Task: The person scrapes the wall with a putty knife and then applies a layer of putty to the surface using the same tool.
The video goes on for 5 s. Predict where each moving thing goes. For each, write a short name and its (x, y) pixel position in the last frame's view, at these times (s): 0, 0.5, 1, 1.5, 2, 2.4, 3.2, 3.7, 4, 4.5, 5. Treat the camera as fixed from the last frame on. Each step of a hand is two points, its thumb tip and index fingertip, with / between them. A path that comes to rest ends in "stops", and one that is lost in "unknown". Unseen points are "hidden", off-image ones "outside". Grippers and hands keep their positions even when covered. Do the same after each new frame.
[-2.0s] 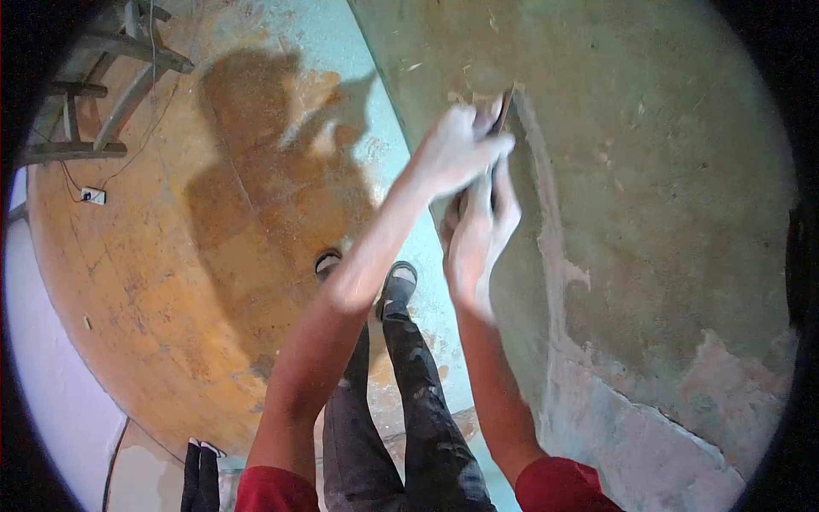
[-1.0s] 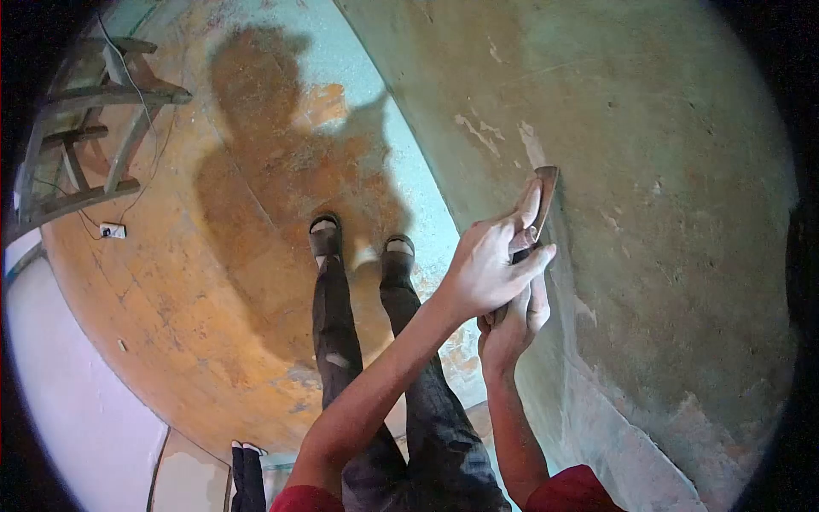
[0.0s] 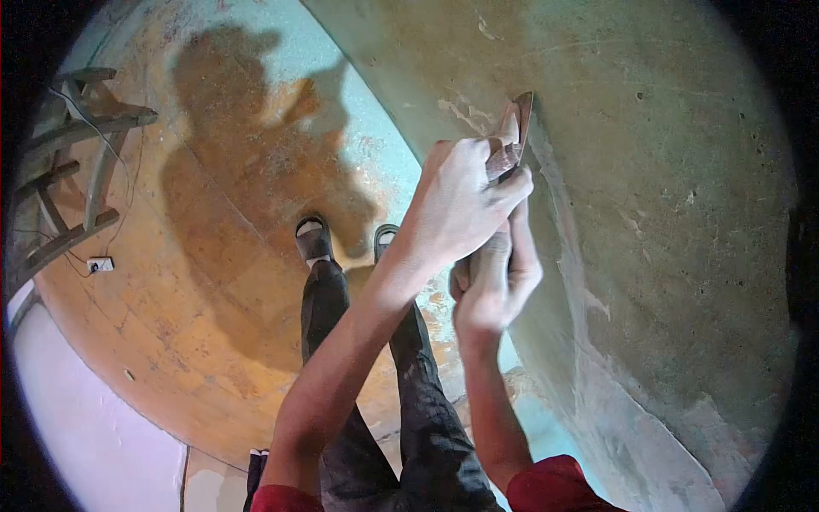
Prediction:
metal putty knife: (523, 125) (525, 127) (538, 143) (527, 108) (544, 143) (534, 110) (524, 95) (559, 177) (552, 177) (549, 165) (530, 131)
folded sandpaper: (504, 160) (505, 171) (512, 187) (504, 160) (531, 200) (518, 161) (514, 138) (540, 224) (541, 225) (528, 210) (513, 177)
left hand: (522, 185)/(503, 191) (516, 178)/(498, 187) (517, 193)/(513, 173) (521, 170)/(496, 171) (535, 195)/(519, 194) (529, 176)/(513, 141) (530, 155)/(509, 167) (548, 226)/(541, 186) (555, 225)/(533, 153) (544, 216)/(530, 212) (521, 189)/(503, 182)
right hand: (501, 227)/(500, 191) (497, 229)/(504, 194) (490, 229)/(481, 207) (490, 219)/(480, 184) (510, 244)/(508, 218) (501, 218)/(488, 197) (504, 216)/(498, 180) (520, 273)/(515, 242) (526, 275)/(529, 239) (514, 257)/(513, 226) (490, 235)/(493, 205)

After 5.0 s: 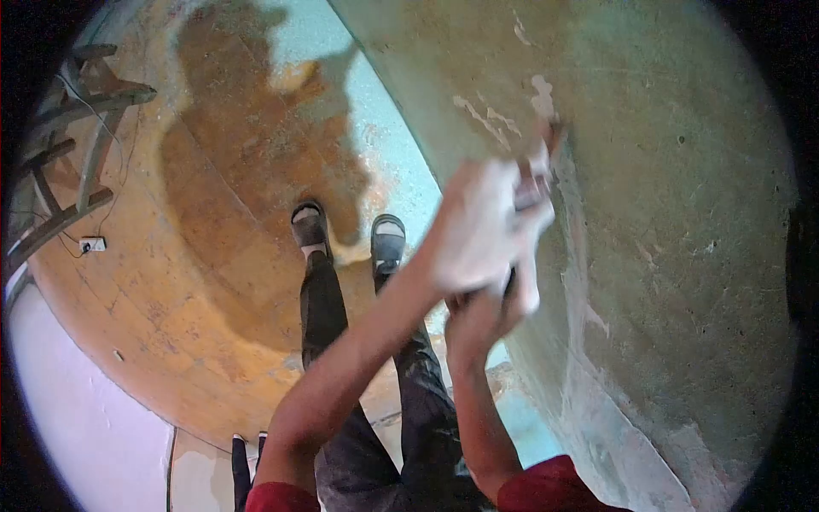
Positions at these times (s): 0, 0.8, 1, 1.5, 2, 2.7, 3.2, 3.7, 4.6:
metal putty knife: (552, 143) (557, 127) (557, 119) (557, 117) (542, 99) (557, 125) (540, 91) (558, 113) (553, 97)
folded sandpaper: (530, 191) (538, 163) (546, 172) (535, 164) (524, 148) (541, 175) (528, 139) (535, 163) (527, 143)
left hand: (537, 204)/(518, 194) (533, 181)/(508, 182) (552, 178)/(531, 181) (555, 179)/(525, 179) (545, 156)/(508, 168) (556, 182)/(522, 185) (548, 145)/(522, 159) (557, 166)/(527, 168) (535, 147)/(523, 112)
right hand: (499, 247)/(504, 215) (491, 234)/(496, 196) (518, 236)/(522, 193) (512, 234)/(516, 192) (498, 216)/(500, 176) (521, 240)/(529, 197) (520, 203)/(524, 164) (509, 223)/(520, 187) (517, 206)/(527, 169)

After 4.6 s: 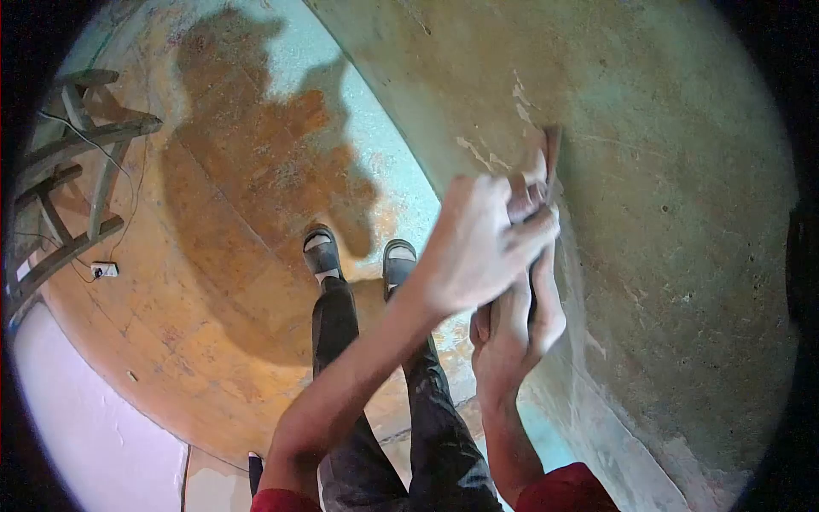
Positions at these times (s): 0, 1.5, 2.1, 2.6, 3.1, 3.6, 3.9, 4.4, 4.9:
metal putty knife: (552, 156) (506, 313) (465, 399) (467, 403) (492, 388) (484, 381) (486, 377) (485, 376) (494, 380)
folded sandpaper: (527, 201) (473, 271) (398, 384) (442, 379) (531, 245) (530, 170) (535, 193) (527, 205) (547, 199)
left hand: (534, 206)/(523, 170) (498, 272)/(478, 248) (381, 359)/(408, 342) (425, 357)/(447, 350) (520, 223)/(520, 200) (533, 170)/(522, 151) (531, 187)/(529, 167) (520, 185)/(525, 167) (534, 168)/(533, 159)
right hand: (517, 264)/(527, 224) (499, 329)/(504, 306) (470, 416)/(467, 398) (473, 433)/(471, 413) (494, 407)/(494, 389) (492, 407)/(493, 386) (495, 404)/(495, 384) stops

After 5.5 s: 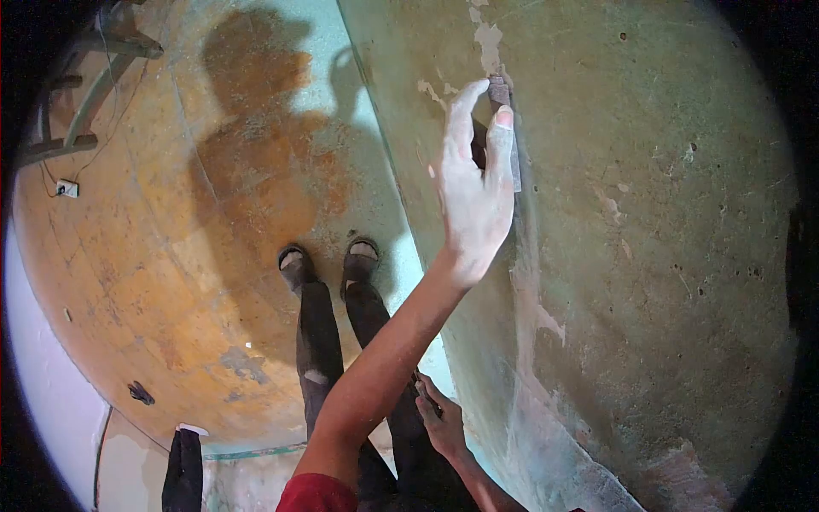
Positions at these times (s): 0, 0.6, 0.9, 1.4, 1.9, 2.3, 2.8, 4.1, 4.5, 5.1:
metal putty knife: (421, 387) (418, 375) (420, 378) (418, 366) (435, 379) (424, 365) (435, 375) (423, 365) (433, 387) (430, 374)
folded sandpaper: (508, 128) (500, 157) (504, 149) (502, 90) (519, 178) (489, 91) (511, 147) (525, 289) (512, 182) (300, 291)
left hand: (505, 110)/(487, 90) (481, 95)/(473, 89) (484, 86)/(478, 88) (476, 53)/(466, 39) (506, 132)/(495, 128) (489, 79)/(490, 72) (487, 139)/(481, 111) (517, 267)/(513, 264) (499, 168)/(492, 157) (283, 258)/(298, 259)

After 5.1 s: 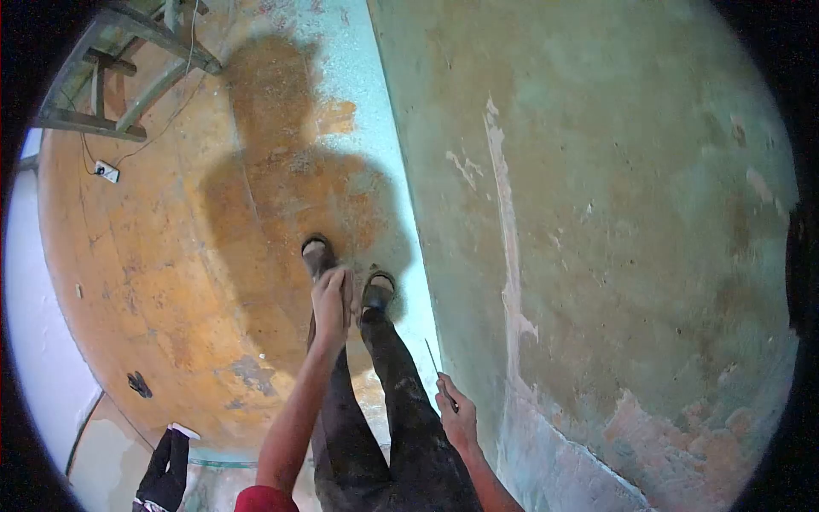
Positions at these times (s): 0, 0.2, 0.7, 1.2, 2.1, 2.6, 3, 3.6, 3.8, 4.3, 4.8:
metal putty knife: (438, 372) (429, 364) (394, 340) (427, 363) (437, 371) (425, 335) (439, 362) (418, 318) (437, 349) (427, 344) (426, 349)
folded sandpaper: (349, 294) (350, 274) (474, 121) (499, 189) (498, 167) (478, 86) (502, 173) (508, 183) (506, 169) (496, 111) (500, 124)
left hand: (340, 269)/(351, 271) (340, 256)/(351, 257) (460, 81)/(460, 81) (485, 152)/(474, 148) (488, 155)/(491, 149) (476, 90)/(477, 87) (491, 166)/(494, 149) (495, 179)/(501, 164) (497, 175)/(502, 148) (491, 151)/(501, 135) (487, 154)/(497, 141)
right hand: (438, 393)/(442, 376) (428, 380)/(434, 364) (392, 360)/(400, 342) (416, 354)/(420, 347) (420, 361)/(425, 354) (423, 346)/(427, 337) (421, 350)/(424, 346) (421, 346)/(425, 336) (426, 343)/(429, 334) (425, 358)/(430, 347) (424, 358)/(427, 350)

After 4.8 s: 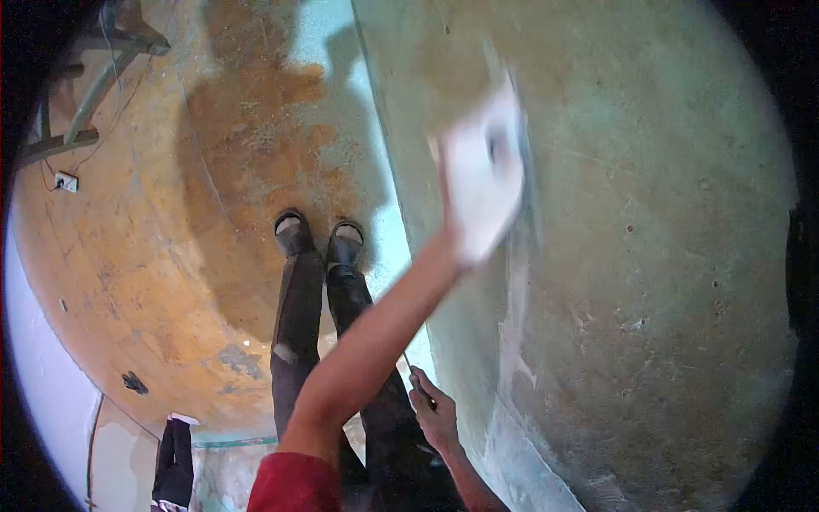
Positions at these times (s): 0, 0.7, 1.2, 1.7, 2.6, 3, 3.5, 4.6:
metal putty knife: (413, 375) (415, 391) (413, 397) (387, 351) (405, 385) (388, 358) (382, 355) (448, 402)
folded sandpaper: (521, 122) (526, 165) (533, 187) (527, 307) (519, 119) (536, 295) (526, 207) (239, 407)
left hand: (498, 165)/(513, 145) (508, 190)/(513, 166) (524, 194)/(526, 190) (511, 311)/(521, 292) (513, 113)/(515, 105) (524, 278)/(522, 257) (520, 199)/(520, 180) (219, 388)/(220, 380)
right hand: (412, 389)/(414, 372) (401, 384)/(404, 368) (396, 396)/(398, 384) (391, 386)/(394, 360) (395, 386)/(395, 367) (388, 388)/(391, 363) (393, 394)/(395, 375) (443, 412)/(455, 390)

